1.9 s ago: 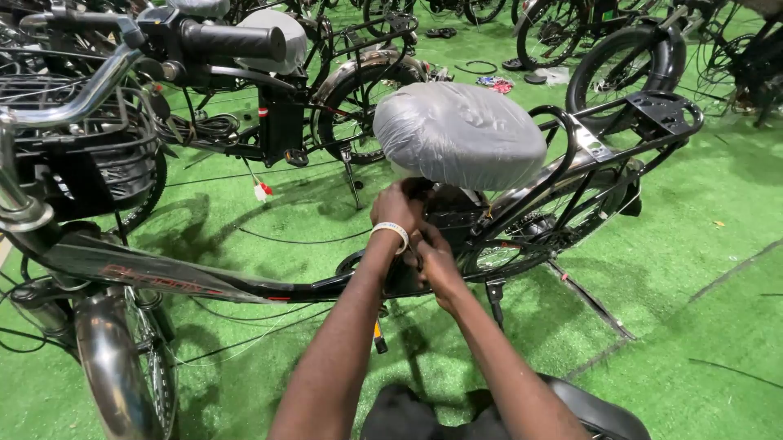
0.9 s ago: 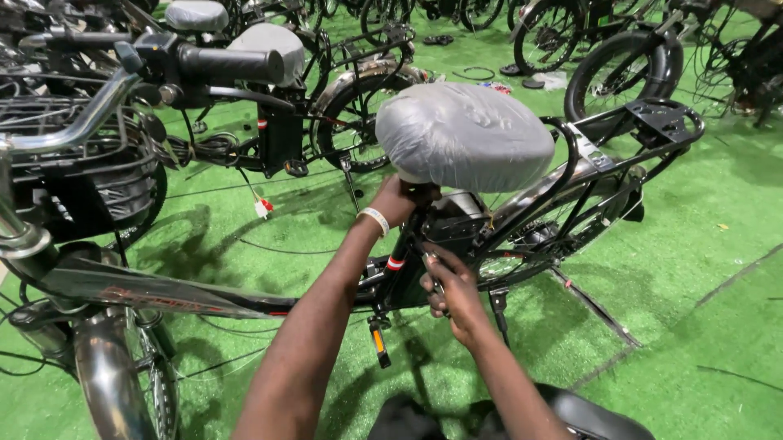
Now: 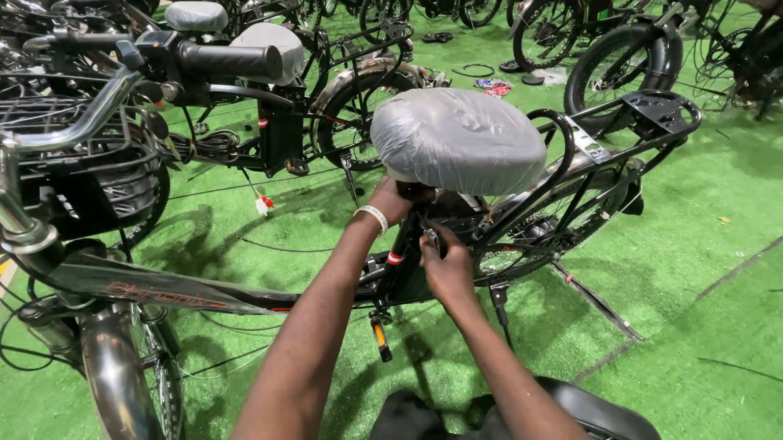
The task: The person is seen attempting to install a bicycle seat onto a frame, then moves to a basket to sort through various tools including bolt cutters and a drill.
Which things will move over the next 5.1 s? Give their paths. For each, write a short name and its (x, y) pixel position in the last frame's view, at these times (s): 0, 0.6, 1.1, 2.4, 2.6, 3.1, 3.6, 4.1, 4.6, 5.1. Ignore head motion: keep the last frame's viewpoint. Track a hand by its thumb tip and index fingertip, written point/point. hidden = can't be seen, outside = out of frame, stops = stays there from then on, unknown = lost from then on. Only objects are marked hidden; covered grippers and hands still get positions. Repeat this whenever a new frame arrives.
right hand: (423, 248)/(424, 231) (426, 234)/(422, 228) (426, 239)/(415, 236) (436, 232)/(420, 251) (429, 258)/(434, 241) (418, 251)/(429, 275) (414, 249)/(429, 229) (432, 253)/(443, 260) (419, 243)/(430, 235) (439, 226)/(428, 245)

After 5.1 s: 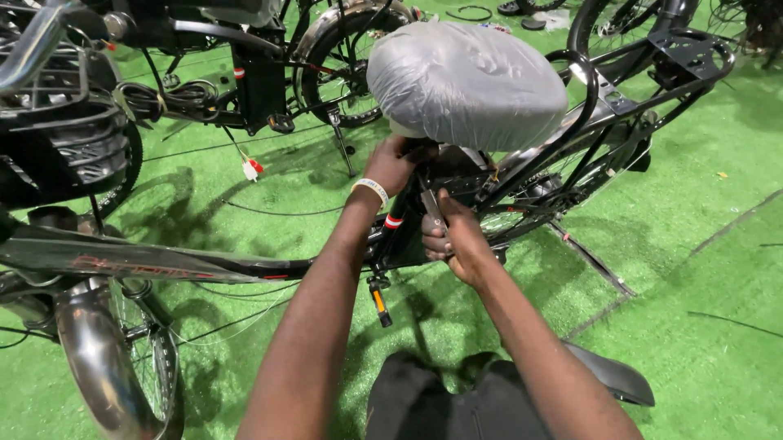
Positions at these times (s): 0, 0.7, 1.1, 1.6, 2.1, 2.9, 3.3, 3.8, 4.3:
right hand: (443, 189)/(430, 210) (445, 202)/(428, 190) (433, 216)/(424, 202) (428, 223)/(427, 214) (427, 217)/(431, 210) (436, 196)/(432, 208) (436, 209)/(424, 202) (471, 178)/(440, 194) (430, 211)/(423, 210)

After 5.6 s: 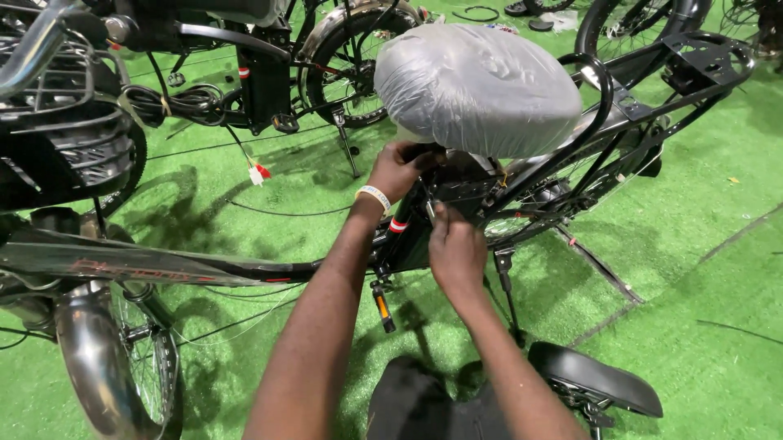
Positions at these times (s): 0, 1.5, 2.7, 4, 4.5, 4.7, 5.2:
left hand: (436, 157)/(436, 150) (437, 155)/(435, 149) (438, 154)/(435, 144) (429, 176)/(432, 154) (426, 173)/(427, 154) (430, 183)/(415, 162) (422, 192)/(423, 181)
right hand: (433, 215)/(431, 228) (444, 209)/(417, 215) (447, 203)/(434, 215) (434, 210)/(439, 199) (455, 202)/(425, 201) (438, 211)/(430, 199) (427, 227)/(426, 209)

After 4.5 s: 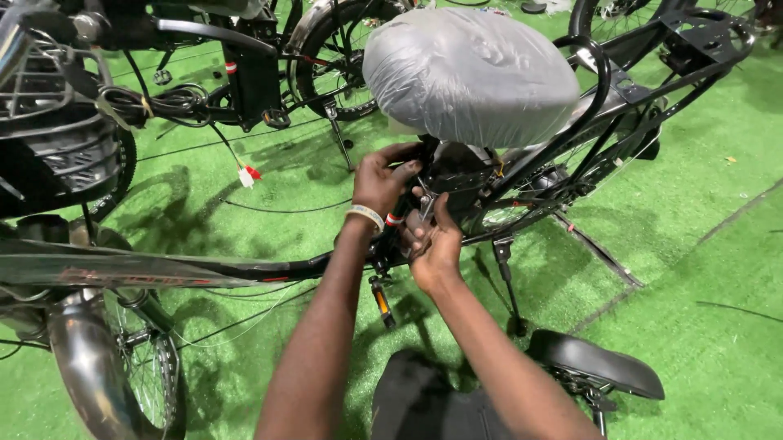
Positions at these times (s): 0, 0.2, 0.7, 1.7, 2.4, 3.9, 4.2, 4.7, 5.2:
left hand: (418, 165)/(418, 145) (422, 174)/(405, 153) (414, 184)/(415, 173) (413, 172)/(409, 156) stops
right hand: (448, 193)/(418, 193) (430, 203)/(422, 191) (420, 220)/(419, 202) (424, 203)/(419, 181) (434, 193)/(416, 189) (419, 205)/(418, 185) (425, 205)/(423, 187) (423, 195)/(425, 182) (429, 195)/(419, 182)

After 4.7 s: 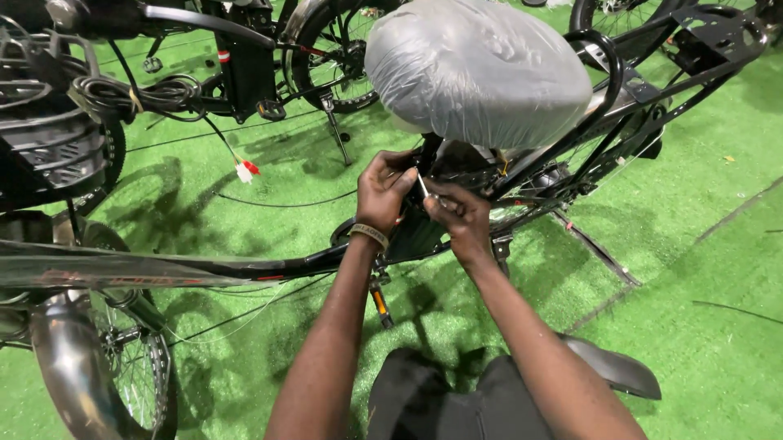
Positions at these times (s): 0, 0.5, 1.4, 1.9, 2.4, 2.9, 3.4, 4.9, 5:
right hand: (423, 198)/(426, 184) (430, 199)/(419, 184) (428, 207)/(420, 179) (445, 190)/(412, 191) (442, 188)/(420, 198) (431, 203)/(425, 200) (437, 214)/(433, 186) (444, 198)/(431, 176) (441, 203)/(431, 179)

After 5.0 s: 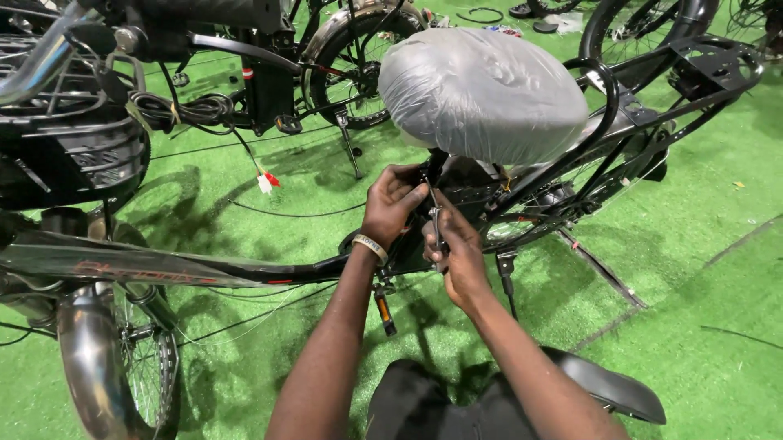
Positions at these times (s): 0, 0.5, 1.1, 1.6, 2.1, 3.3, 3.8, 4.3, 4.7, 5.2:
folding hex key multi-tool: (437, 224) (436, 204) (444, 207) (452, 209) (545, 136) (555, 80) (549, 91) (584, 161) (585, 108) (590, 131)
bicycle seat in grey plastic cover: (482, 95) (482, 95) (482, 95) (482, 95) (495, 96) (497, 96) (495, 98) (496, 116) (506, 72) (508, 93)
left hand: (430, 186)/(418, 166) (428, 185)/(419, 167) (426, 183)/(419, 169) (425, 182)/(418, 169) (473, 45)/(422, 32) outside/(408, 28) outside/(415, 43) outside/(437, 35) outside outside
right hand: (447, 215)/(438, 193) (458, 227)/(435, 198) (450, 229)/(447, 209) (432, 214)/(437, 191) (520, 139)/(534, 107) (534, 84)/(559, 92) (536, 98)/(555, 96) (538, 109)/(544, 173) (548, 34)/(552, 133) (553, 72)/(568, 159)

